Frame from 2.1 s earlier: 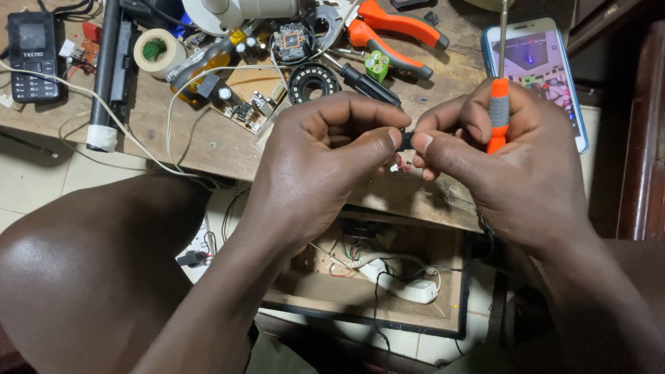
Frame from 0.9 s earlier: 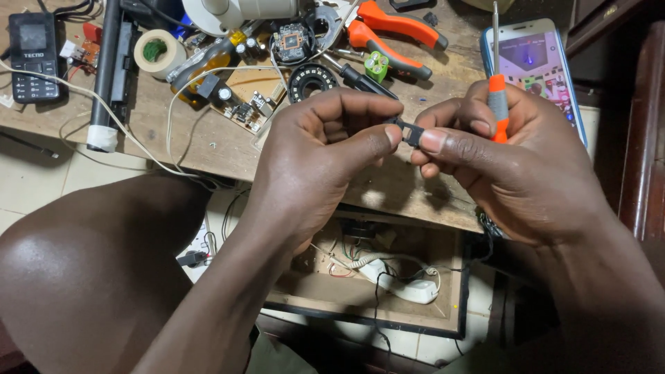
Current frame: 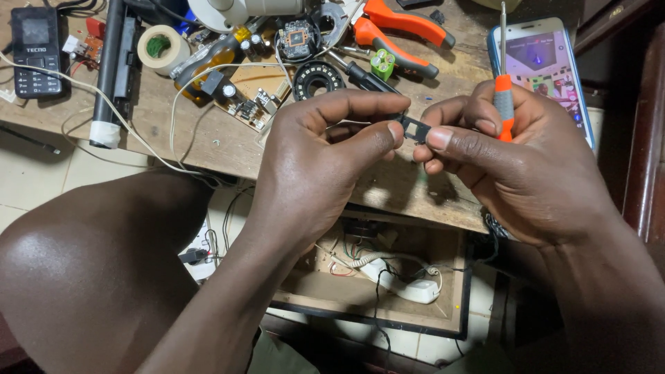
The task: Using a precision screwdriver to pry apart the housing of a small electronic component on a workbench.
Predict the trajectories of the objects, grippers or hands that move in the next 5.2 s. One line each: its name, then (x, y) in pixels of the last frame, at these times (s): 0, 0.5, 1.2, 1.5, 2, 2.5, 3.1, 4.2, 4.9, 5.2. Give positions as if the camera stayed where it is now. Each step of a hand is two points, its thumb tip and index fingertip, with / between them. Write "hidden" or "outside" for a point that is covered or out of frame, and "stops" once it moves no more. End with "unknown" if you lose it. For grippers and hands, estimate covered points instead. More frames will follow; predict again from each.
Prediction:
orange and grey precision screwdriver: (504, 106) (498, 107) (504, 106) (506, 106) (506, 99) (499, 103) (501, 108) (503, 110) (490, 114) (494, 112)
small black electronic component with red wires: (414, 128) (414, 132) (410, 128) (410, 126) (402, 115) (407, 123) stops
left hand: (402, 128)/(409, 105) (403, 131)/(411, 106) (399, 128)/(407, 106) (397, 125)/(404, 104) (390, 118)/(390, 100) (396, 121)/(398, 103) (389, 121)/(396, 105) (392, 113)/(391, 99) (394, 118)/(396, 98) (388, 118)/(396, 95)
right hand: (433, 139)/(492, 140) (435, 136)/(487, 148) (431, 135)/(492, 138) (430, 136)/(494, 139) (427, 134)/(483, 130) (427, 139)/(482, 132) (423, 137)/(487, 138) (417, 132)/(488, 146) (417, 141)/(476, 142) (419, 137)/(478, 140)

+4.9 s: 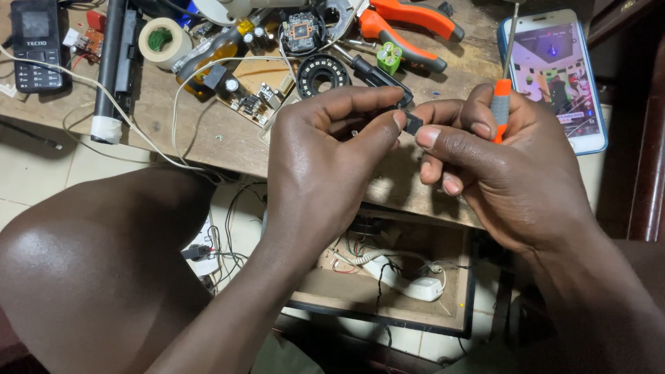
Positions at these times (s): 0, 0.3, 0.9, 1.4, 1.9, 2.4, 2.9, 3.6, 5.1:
left hand: (402, 113)/(403, 93) (395, 113)/(403, 90) (395, 113)/(408, 91) (399, 115)/(418, 80) (404, 114)/(419, 88) (414, 111)/(420, 89) (395, 114)/(417, 72) (399, 122)/(422, 91) (406, 123)/(417, 71)

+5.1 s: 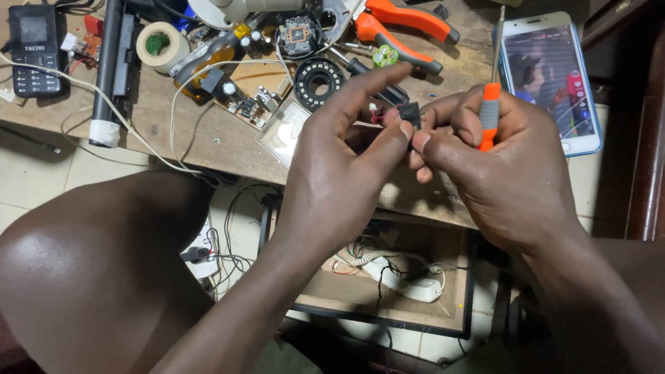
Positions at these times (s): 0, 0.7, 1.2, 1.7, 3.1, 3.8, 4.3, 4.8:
orange and grey precision screwdriver: (489, 114) (497, 111) (497, 115) (502, 113) (506, 119) (506, 117) (514, 116) (514, 118)
small black electronic component with red wires: (409, 115) (400, 114) (397, 107) (400, 111) (404, 106) stops
left hand: (403, 125)/(413, 73) (393, 125)/(383, 50) (387, 116)/(407, 72) (396, 118)/(411, 78) (404, 115)/(401, 100) (403, 116)/(401, 87) stops
right hand: (418, 140)/(477, 149) (416, 138)/(482, 142) (416, 137)/(478, 143) (420, 132)/(481, 140) (418, 132)/(483, 151) (416, 129)/(486, 146) (422, 123)/(487, 146) (421, 125)/(487, 152)

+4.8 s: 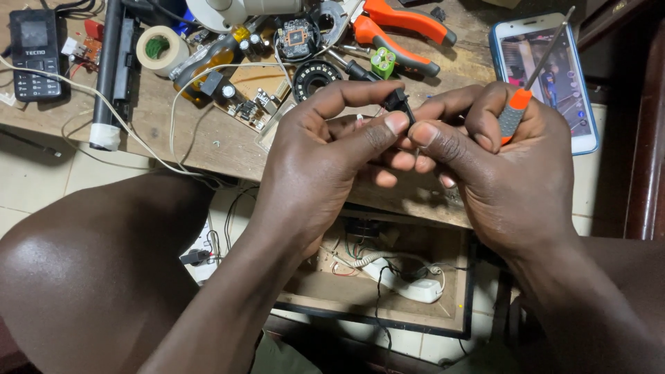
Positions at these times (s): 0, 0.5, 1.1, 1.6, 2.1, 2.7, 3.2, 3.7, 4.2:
orange and grey precision screwdriver: (510, 119) (515, 111) (503, 111) (491, 112) (492, 116) (494, 124) (484, 129) (490, 119) (491, 118)
small black electronic component with red wires: (400, 105) (411, 97) (406, 99) (405, 101) (396, 108) (396, 113) (410, 122) (414, 117) (395, 111)
left hand: (404, 121)/(401, 89) (410, 127)/(407, 73) (406, 114)/(406, 79) (400, 111)/(394, 67) (388, 120)/(390, 87) (389, 126)/(391, 98) (402, 131)/(409, 108) (405, 123)/(397, 96) (387, 115)/(385, 99)
right hand: (419, 128)/(484, 153) (432, 121)/(487, 144) (431, 120)/(489, 142) (430, 118)/(486, 146) (416, 126)/(480, 142) (412, 128)/(474, 157) (423, 141)/(469, 164) (421, 133)/(472, 155) (409, 138)/(472, 152)

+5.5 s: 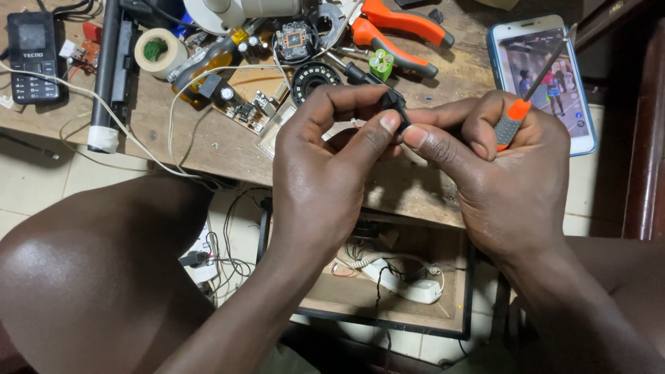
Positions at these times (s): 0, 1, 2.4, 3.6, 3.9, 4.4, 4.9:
orange and grey precision screwdriver: (507, 129) (506, 131) (448, 197) (499, 107) (501, 62) (451, 132) (466, 112)
small black electronic component with red wires: (397, 106) (399, 102) (391, 97) (367, 98) (358, 94) (342, 85) (348, 90)
left hand: (394, 115)/(388, 94) (389, 109)/(393, 86) (382, 106)/(390, 66) (365, 113)/(379, 73) (356, 104)/(369, 69) (345, 99)/(352, 62) (347, 99)/(357, 67)
right hand: (408, 133)/(482, 159) (418, 122)/(484, 160) (405, 134)/(432, 180) (461, 111)/(474, 100) (506, 75)/(499, 31) (481, 106)/(471, 120) (443, 125)/(464, 99)

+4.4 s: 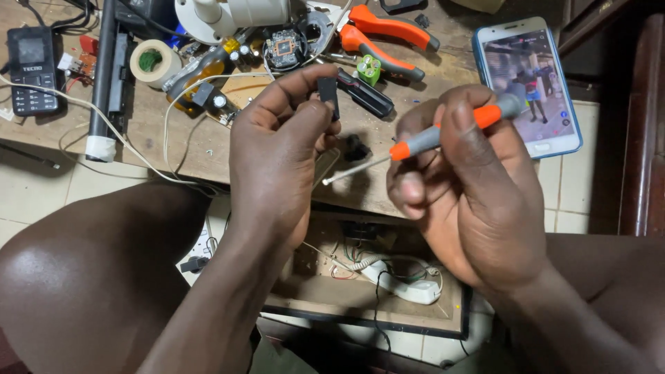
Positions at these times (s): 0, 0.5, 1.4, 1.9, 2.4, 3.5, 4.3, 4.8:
orange and grey precision screwdriver: (428, 138) (443, 119) (438, 120) (451, 121) (442, 132) (440, 135) stops
small black electronic component with red wires: (328, 95) (334, 98) (336, 100) (357, 105) stops
left hand: (331, 107)/(337, 72) (333, 108)/(342, 77) (338, 108)/(345, 76) (351, 119)/(366, 82) (354, 125)/(372, 85) stops
right hand: (454, 113)/(447, 126) (422, 132)/(442, 106) (416, 122)/(427, 105) (406, 128)/(445, 104) (397, 132)/(434, 110) (393, 133)/(427, 113) stops

